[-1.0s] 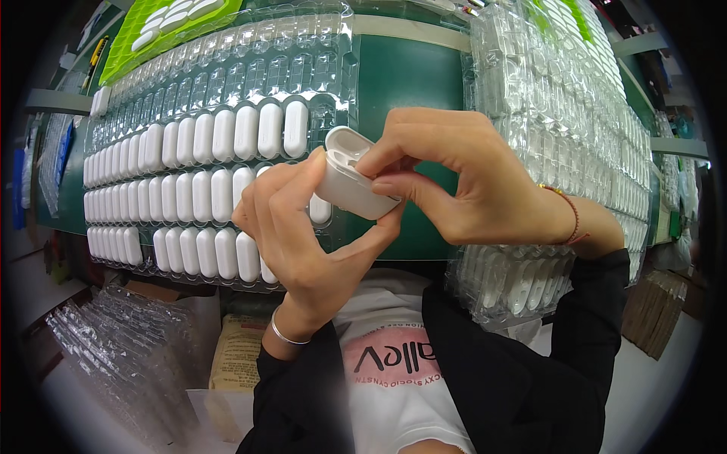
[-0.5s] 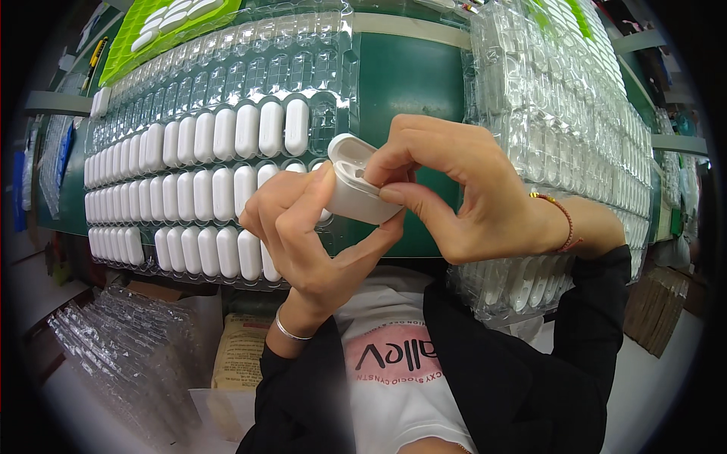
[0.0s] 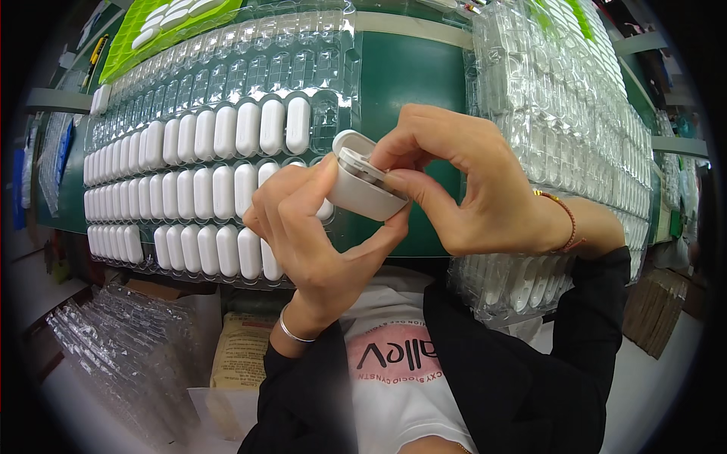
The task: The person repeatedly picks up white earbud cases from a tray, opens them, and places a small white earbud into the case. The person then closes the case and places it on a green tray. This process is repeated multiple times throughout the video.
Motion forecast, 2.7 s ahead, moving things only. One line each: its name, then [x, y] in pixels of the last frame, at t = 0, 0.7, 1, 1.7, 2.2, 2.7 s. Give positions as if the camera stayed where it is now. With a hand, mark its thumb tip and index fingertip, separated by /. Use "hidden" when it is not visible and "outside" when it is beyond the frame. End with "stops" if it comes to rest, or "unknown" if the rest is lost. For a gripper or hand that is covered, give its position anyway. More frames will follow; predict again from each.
white earbud case: [365, 185] [363, 184] [359, 196] [379, 332] [366, 306] [363, 281]
left hand: [395, 203]/[332, 159] [397, 205]/[332, 160] [403, 210]/[310, 175] [366, 342]/[370, 315] [351, 315]/[358, 292] [348, 285]/[358, 275]
right hand: [402, 179]/[396, 169] [394, 182]/[384, 176] [431, 161]/[407, 126] [392, 347]/[382, 318] [376, 315]/[370, 297] [377, 280]/[372, 268]

